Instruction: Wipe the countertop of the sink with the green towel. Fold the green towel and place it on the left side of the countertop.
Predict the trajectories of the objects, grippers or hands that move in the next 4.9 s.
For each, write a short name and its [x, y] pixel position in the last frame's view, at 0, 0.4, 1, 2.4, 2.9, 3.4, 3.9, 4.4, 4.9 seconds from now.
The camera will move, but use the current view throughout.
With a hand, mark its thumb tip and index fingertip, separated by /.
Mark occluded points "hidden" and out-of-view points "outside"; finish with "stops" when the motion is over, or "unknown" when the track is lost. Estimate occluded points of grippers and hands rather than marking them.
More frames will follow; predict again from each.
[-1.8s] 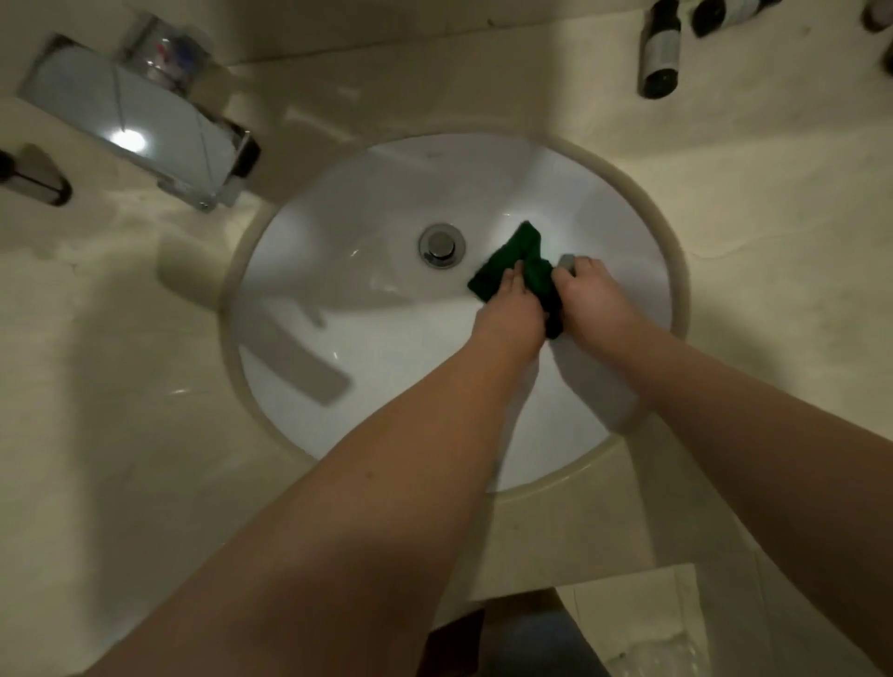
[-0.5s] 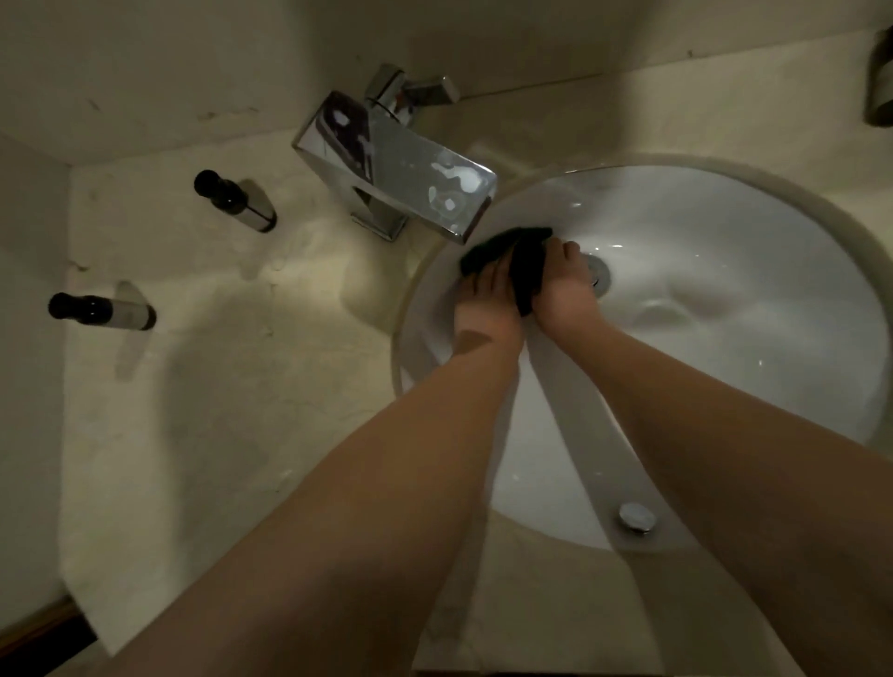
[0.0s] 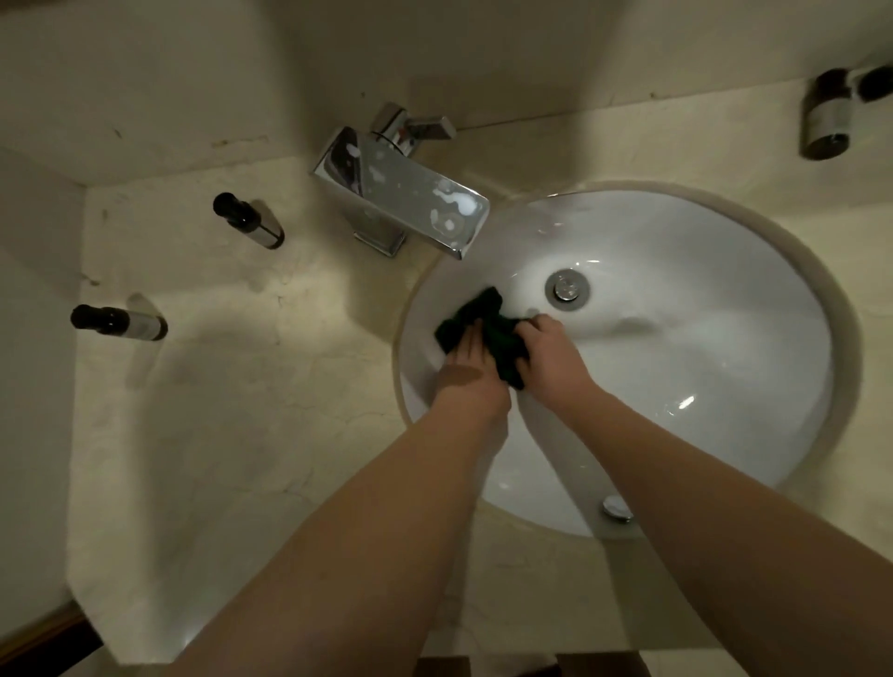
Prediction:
green towel: [486, 332] [532, 394] [655, 294] [502, 341] [544, 365] [555, 385] [557, 353] [555, 367] [465, 422]
left hand: [498, 374]/[484, 324] [561, 430]/[552, 383] [668, 328]/[659, 283] [504, 366]/[491, 315] [540, 379]/[526, 334] [556, 413]/[541, 358] [538, 389]/[538, 324] [539, 376]/[527, 370] [479, 373]/[478, 385]
right hand: [527, 362]/[518, 342] [576, 427]/[577, 414] [711, 343]/[711, 316] [520, 366]/[533, 358] [574, 378]/[579, 368] [582, 398]/[590, 389] [575, 360]/[595, 365] [546, 414]/[553, 381] [488, 420]/[496, 395]

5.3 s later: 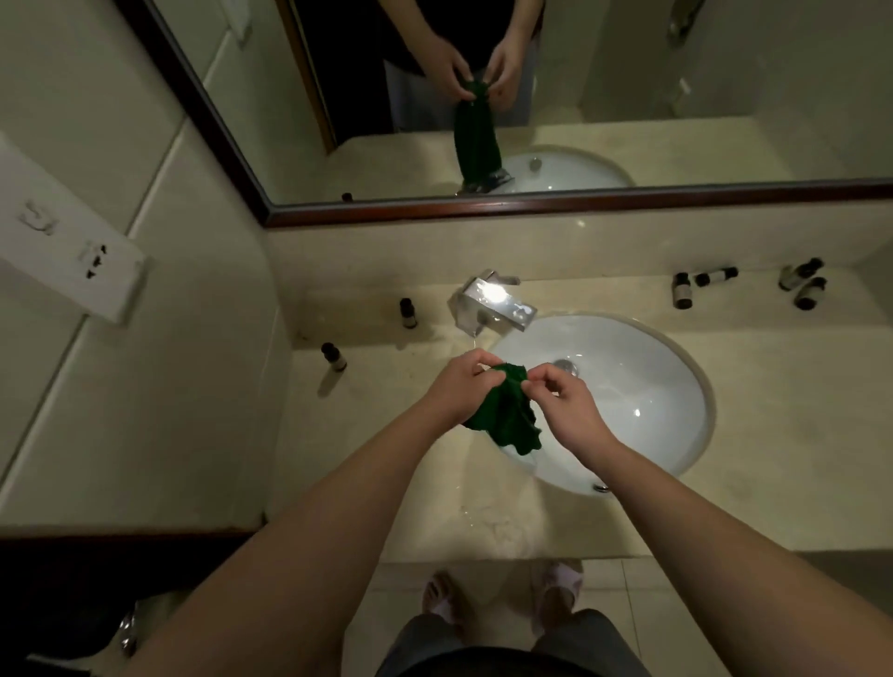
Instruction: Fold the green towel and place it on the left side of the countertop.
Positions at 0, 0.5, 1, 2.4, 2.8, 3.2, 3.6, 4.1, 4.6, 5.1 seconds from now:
green towel: [505, 409] [480, 403] [533, 403] [440, 406] [420, 423] [387, 417] [365, 410] [371, 419] [381, 451] [397, 435]
left hand: [499, 372]/[503, 370] [481, 348]/[489, 355] [508, 333]/[504, 346] [422, 356]/[412, 359] [354, 371]/[359, 391] [338, 359]/[339, 375] [298, 373]/[300, 375] [320, 445]/[318, 449] [336, 459]/[333, 468] [348, 416]/[346, 421]
right hand: [527, 382]/[522, 388] [496, 367]/[498, 360] [532, 348]/[530, 344] [509, 378]/[497, 377] [469, 369]/[457, 365] [484, 375]/[480, 375] [452, 333]/[444, 334] [451, 421]/[449, 417] [455, 438]/[464, 439] [453, 396]/[463, 391]

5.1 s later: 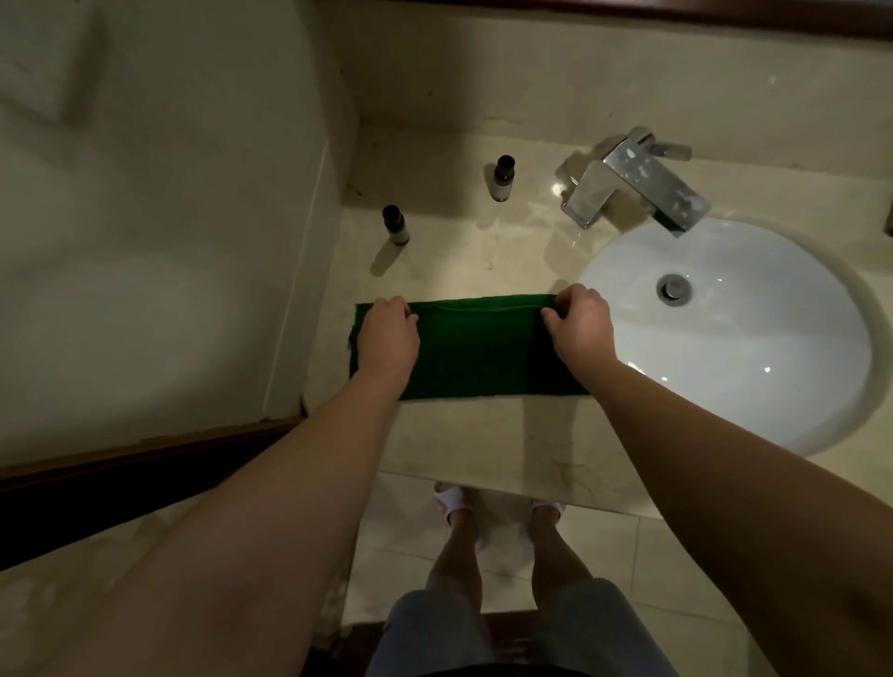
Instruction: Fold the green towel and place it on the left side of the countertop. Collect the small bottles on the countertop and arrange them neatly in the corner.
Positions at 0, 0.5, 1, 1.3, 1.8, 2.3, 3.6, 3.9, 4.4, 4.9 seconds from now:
green towel: [472, 348] [466, 350] [483, 350] [467, 346] [425, 350] [418, 349] [370, 307] [377, 292] stops
left hand: [411, 310]/[406, 314] [539, 361]/[543, 337] [573, 334]/[572, 326] [572, 306]/[572, 321] [383, 318]/[392, 317] [380, 339]/[356, 338] [375, 314]/[364, 280] [416, 300]/[407, 270] [415, 241]/[377, 220] [412, 216]/[401, 205]
right hand: [548, 309]/[560, 303] [577, 322]/[576, 352] [594, 325]/[597, 325] [575, 333]/[548, 321] [490, 331]/[480, 340] [466, 330]/[475, 332] [426, 307]/[442, 283] [466, 300]/[485, 282] [499, 198]/[528, 179] [484, 183]/[489, 165]

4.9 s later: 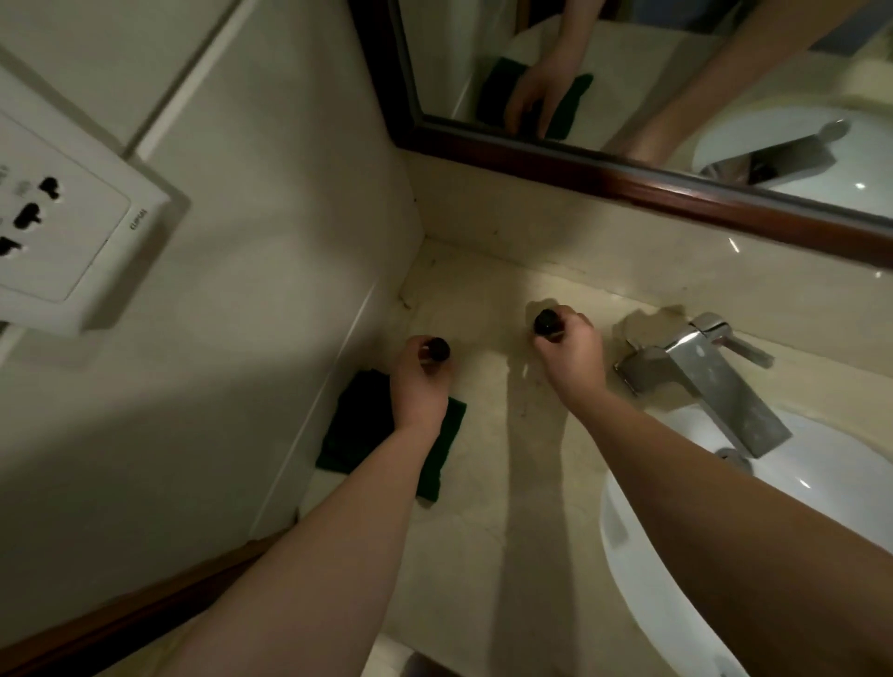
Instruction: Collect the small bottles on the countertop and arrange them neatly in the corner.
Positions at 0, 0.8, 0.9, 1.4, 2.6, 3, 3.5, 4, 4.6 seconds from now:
small dark bottle with white label: [435, 355] [424, 269] [421, 270] [411, 278] [424, 228] stops
small dark bottle with white label: [548, 328] [451, 268] [448, 269] [437, 271] [442, 232] stops
left hand: [450, 353]/[441, 339] [416, 268]/[428, 271] [414, 271]/[423, 272] [406, 279]/[412, 277] [432, 248]/[433, 244] [418, 277]/[421, 267] [499, 314]/[474, 280] [751, 483]/[739, 423] outside
right hand: [532, 332]/[541, 312] [437, 275]/[450, 257] [435, 275]/[446, 258] [430, 279]/[441, 263] [446, 241]/[452, 241] [458, 265]/[466, 252] [546, 330]/[559, 305] [819, 493]/[850, 466] outside

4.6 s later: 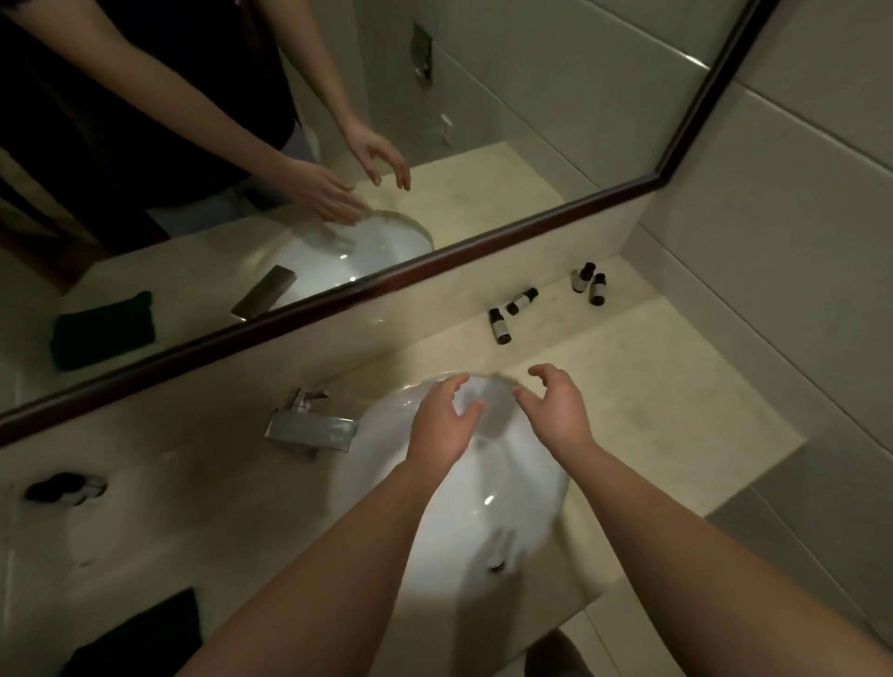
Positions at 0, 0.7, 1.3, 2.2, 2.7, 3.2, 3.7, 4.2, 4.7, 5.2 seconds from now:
small dark bottle with white label: [500, 327] [497, 321] [496, 317] [542, 316] [550, 294] [551, 291] [550, 292] [541, 302] [442, 378] [360, 447]
small dark bottle with white label: [522, 302] [528, 296] [531, 301] [561, 305] [567, 281] [570, 279] [568, 280] [559, 291] [457, 362] [371, 434]
small dark bottle with white label: [583, 278] [583, 278] [583, 278] [583, 278] [583, 278] [583, 278] [582, 280] [574, 293] [477, 359] [391, 438]
small dark bottle with white label: [597, 289] [597, 289] [597, 289] [599, 285] [600, 282] [589, 287] [590, 288] [583, 302] [491, 363] [417, 437]
left hand: [487, 395]/[471, 372] [512, 314]/[499, 317] [513, 318]/[506, 308] [572, 304]/[564, 296] [575, 283]/[569, 281] [582, 283]/[568, 277] [578, 283]/[564, 278] [567, 298]/[558, 291] [470, 362]/[458, 356] [374, 446]/[367, 435]
right hand: [520, 382]/[533, 366] [533, 291]/[535, 302] [530, 302]/[536, 312] [603, 280]/[608, 284] [600, 278]/[605, 273] [591, 289]/[591, 271] [583, 285]/[585, 273] [577, 300]/[572, 292] [481, 364]/[475, 356] [383, 453]/[380, 441]

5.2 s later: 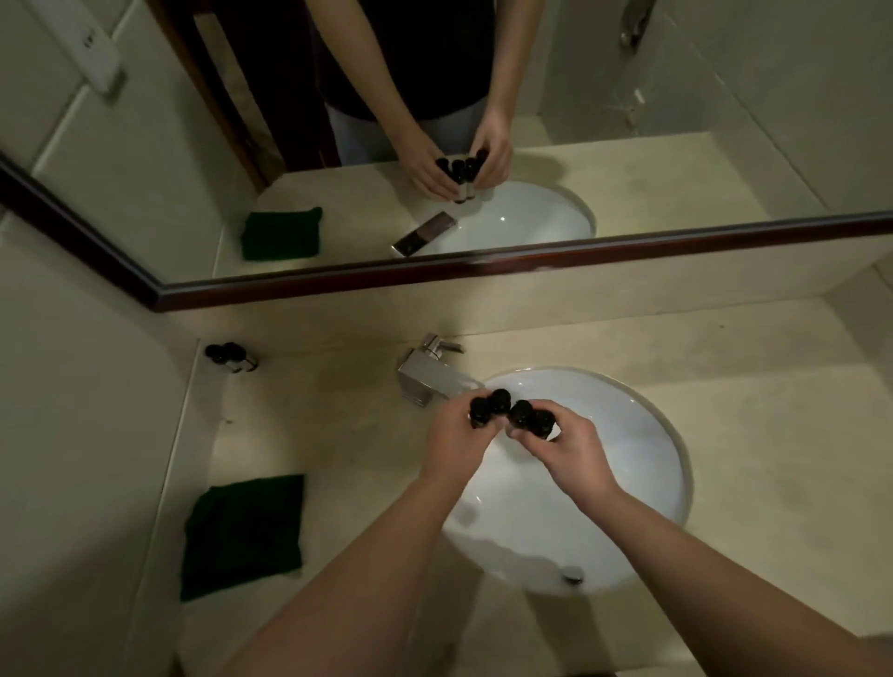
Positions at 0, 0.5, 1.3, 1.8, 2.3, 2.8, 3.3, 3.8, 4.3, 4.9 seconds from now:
small dark bottle with white label: [480, 413] [328, 429] [241, 407] [253, 375] [255, 369] [252, 368] [249, 357] stops
small dark bottle with white label: [500, 405] [346, 411] [254, 394] [265, 365] [267, 360] stops
small dark bottle with white label: [520, 416] [373, 415] [274, 387] [281, 359] [278, 356] [283, 358] [277, 351] stops
small dark bottle with white label: [543, 424] [394, 415] [288, 387] [292, 360] [290, 357] [298, 357] [289, 347] stops
left hand: [502, 418]/[498, 405] [360, 418]/[351, 405] [263, 398]/[260, 402] [272, 371]/[264, 363] [260, 372]/[258, 356] [267, 371]/[249, 366] [258, 372]/[244, 369] [263, 367]/[247, 366] [269, 362]/[251, 363] [271, 374]/[256, 371]
right hand: [511, 429]/[511, 415] [369, 431]/[367, 417] [272, 399]/[273, 387] [278, 374]/[277, 360] [279, 372]/[276, 358] [287, 371]/[297, 351] [289, 365]/[298, 350] [283, 362]/[298, 358] [282, 358]/[302, 356] [293, 365]/[306, 358]

